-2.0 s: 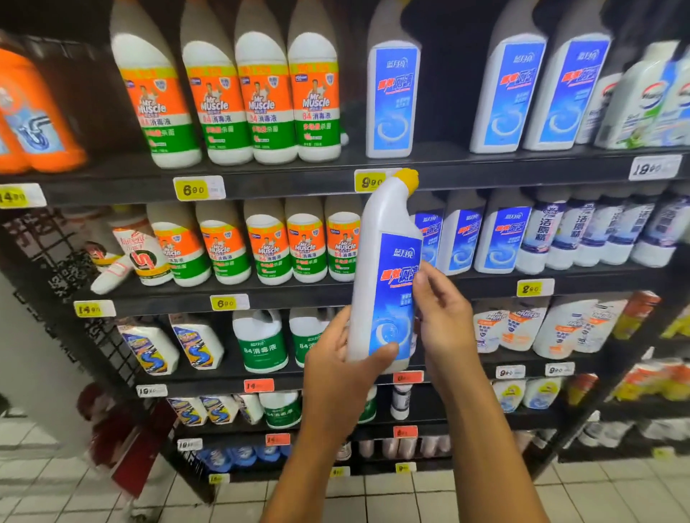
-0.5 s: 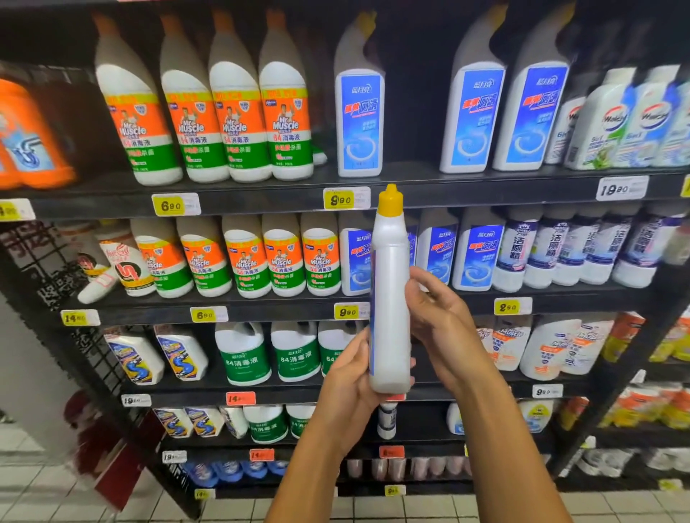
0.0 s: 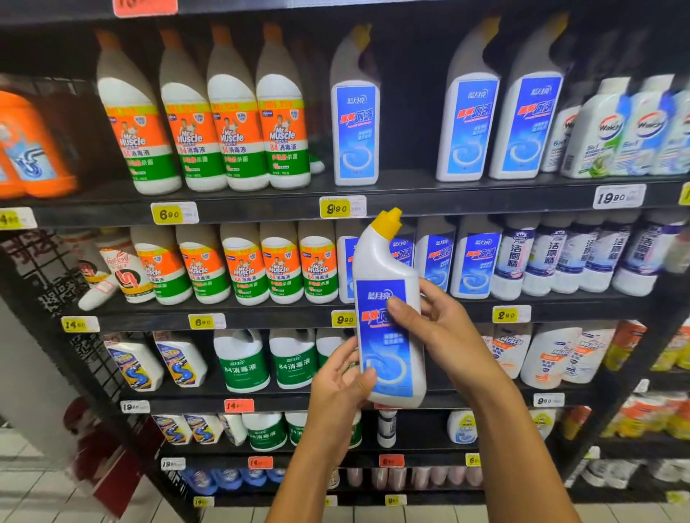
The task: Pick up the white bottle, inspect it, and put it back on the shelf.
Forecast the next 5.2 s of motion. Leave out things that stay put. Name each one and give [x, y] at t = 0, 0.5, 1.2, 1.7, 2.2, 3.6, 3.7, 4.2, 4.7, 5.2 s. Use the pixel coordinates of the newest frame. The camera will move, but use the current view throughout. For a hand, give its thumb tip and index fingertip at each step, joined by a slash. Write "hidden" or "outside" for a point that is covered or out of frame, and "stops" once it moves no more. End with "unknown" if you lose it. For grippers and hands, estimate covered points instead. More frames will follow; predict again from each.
white toilet cleaner bottle with blue label and yellow cap: [387, 315] [372, 312] [376, 299] [377, 310] [370, 306] [384, 283] [376, 277] stops
left hand: [380, 375]/[365, 340] [359, 355]/[355, 318] [361, 349]/[356, 307] [357, 322]/[351, 279] [352, 284]/[361, 290] [393, 349]/[375, 304] [389, 338]/[374, 299] [373, 339]/[386, 306] [363, 322]/[385, 310] [385, 335]/[368, 305]
right hand: [390, 304]/[386, 285] [372, 329]/[377, 283] [383, 314]/[390, 270] [384, 263]/[383, 265] [369, 263]/[365, 276] [405, 250]/[383, 254] [396, 245]/[382, 250] [401, 242]/[367, 246] [381, 251]/[378, 227] [410, 252]/[386, 261]

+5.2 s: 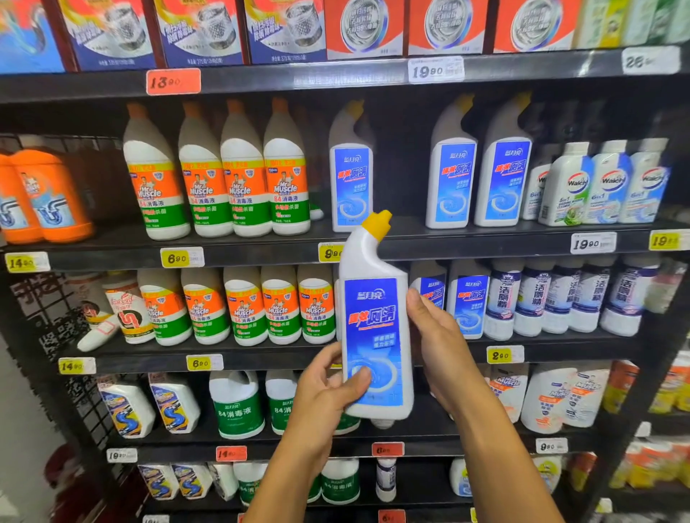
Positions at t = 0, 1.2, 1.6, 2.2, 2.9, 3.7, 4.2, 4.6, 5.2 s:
white toilet cleaner bottle with blue label and yellow cap: [373, 321] [350, 324] [356, 303] [407, 192] [399, 172] [395, 171] stops
white toilet cleaner bottle with blue label and yellow cap: [452, 167] [452, 167] [452, 167] [452, 167] [452, 167] [452, 167] [452, 167] [449, 168] [455, 182]
left hand: [380, 376]/[363, 346] [349, 387]/[329, 340] [355, 347]/[348, 317] [406, 219]/[401, 194] [400, 207]/[391, 182] [397, 205]/[374, 174] [437, 208]/[424, 196] [444, 217]/[439, 197] [446, 216]/[432, 205]
right hand: [401, 297]/[380, 304] [369, 324]/[385, 287] [368, 291]/[382, 267] [417, 179]/[419, 172] [408, 169]/[410, 164] [411, 187]/[416, 175] [455, 170]/[478, 146] [451, 184]/[461, 173] [457, 184]/[461, 187]

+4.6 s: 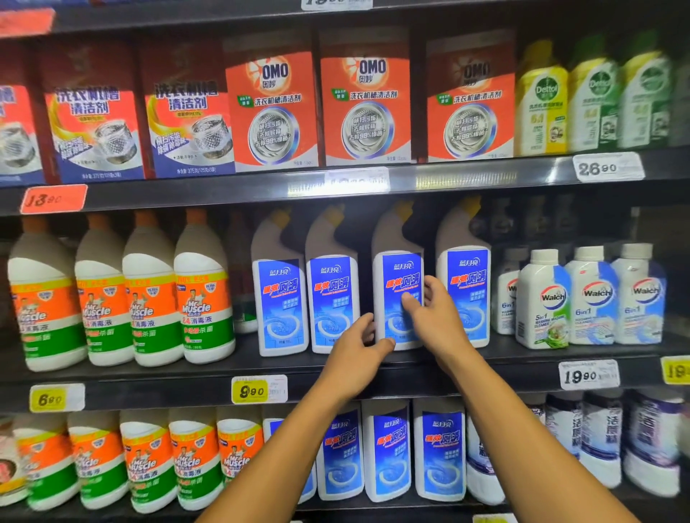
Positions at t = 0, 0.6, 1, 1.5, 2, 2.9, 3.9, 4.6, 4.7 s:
white toilet cleaner bottle with blue label and yellow cap: [398, 278] [396, 303] [367, 396] outside outside outside outside outside outside
left hand: [392, 342]/[385, 315] [385, 351]/[371, 331] [366, 467]/[358, 425] outside outside outside outside outside outside
right hand: [403, 296]/[416, 281] [398, 306]/[406, 307] [366, 404]/[364, 388] outside outside outside outside outside outside

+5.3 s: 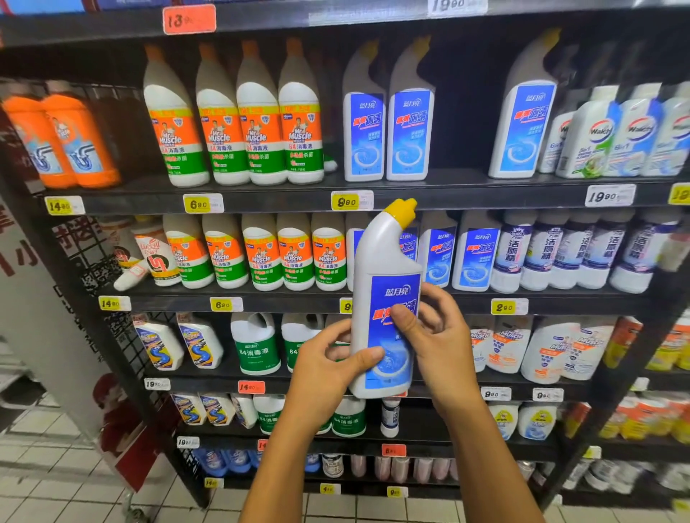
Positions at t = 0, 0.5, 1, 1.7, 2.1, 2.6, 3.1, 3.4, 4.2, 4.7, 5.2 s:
white toilet cleaner bottle with blue label and yellow cap: [386, 304] [386, 299] [379, 304] [384, 297] [385, 290] [365, 298] [386, 299] [389, 299] [384, 312] [395, 304] [386, 287]
left hand: [381, 354]/[369, 322] [373, 344]/[372, 318] [375, 347]/[367, 318] [373, 342]/[366, 309] [364, 332]/[370, 309] [350, 340]/[365, 324] [376, 356]/[358, 314] [379, 364]/[360, 314] [379, 374]/[366, 328] [391, 368]/[384, 330] [401, 366]/[363, 318]
right hand: [394, 313]/[406, 287] [405, 301]/[398, 278] [400, 304]/[382, 285] [406, 292]/[392, 281] [402, 288]/[396, 270] [391, 301]/[389, 275] [384, 313]/[389, 281] [383, 330]/[394, 285] [377, 348]/[392, 290] [374, 305]/[395, 272] [420, 280]/[393, 272]

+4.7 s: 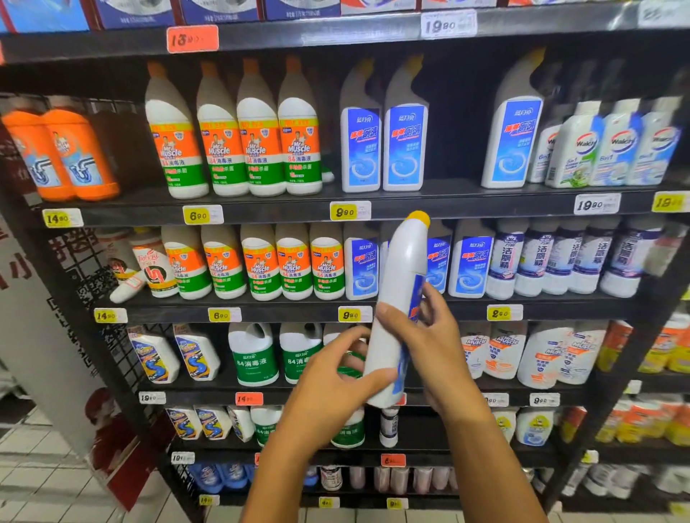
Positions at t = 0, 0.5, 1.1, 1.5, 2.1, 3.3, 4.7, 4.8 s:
white toilet cleaner bottle with blue label and yellow cap: [397, 311] [388, 295] [392, 301] [388, 310] [390, 314] [394, 290] [470, 228] [466, 216]
left hand: [394, 374]/[386, 337] [404, 371]/[365, 326] [395, 368]/[377, 327] [388, 365]/[381, 332] [383, 362]/[384, 337] [417, 373]/[376, 301] [456, 280]/[449, 259] [452, 258]/[445, 242]
right hand: [377, 312]/[396, 280] [421, 287]/[394, 279] [415, 291]/[394, 279] [399, 301]/[388, 284] [422, 299]/[398, 288] [386, 307]/[411, 277] [465, 214]/[474, 198] [461, 196]/[469, 185]

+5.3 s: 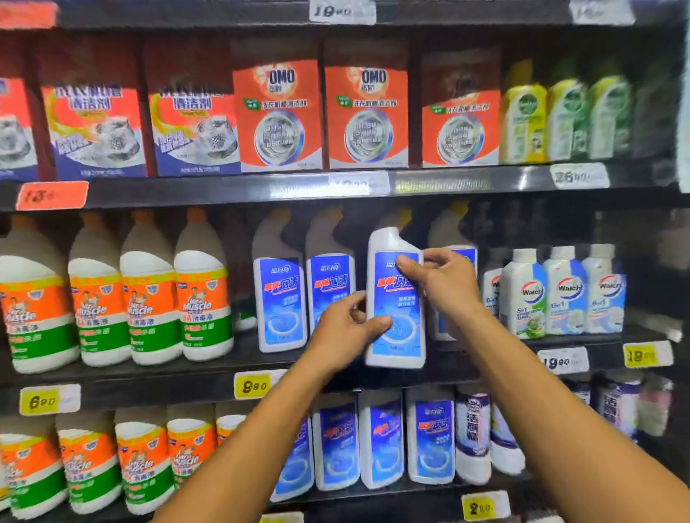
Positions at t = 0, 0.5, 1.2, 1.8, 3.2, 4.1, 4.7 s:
white toilet cleaner bottle with blue label and yellow cap: [396, 289] [388, 278] [384, 273] stops
white toilet cleaner bottle with blue label and yellow cap: [452, 259] [452, 259] [452, 259] [449, 274] [415, 415] outside outside
left hand: [389, 319]/[382, 304] [391, 314]/[370, 286] [383, 324]/[361, 282] [396, 314]/[399, 307] [431, 514]/[406, 462] outside outside
right hand: [396, 260]/[411, 258] [391, 261]/[405, 247] [398, 280]/[409, 245] [460, 285]/[462, 269] [433, 441]/[422, 417] outside/[294, 495] [333, 514]/[325, 481]

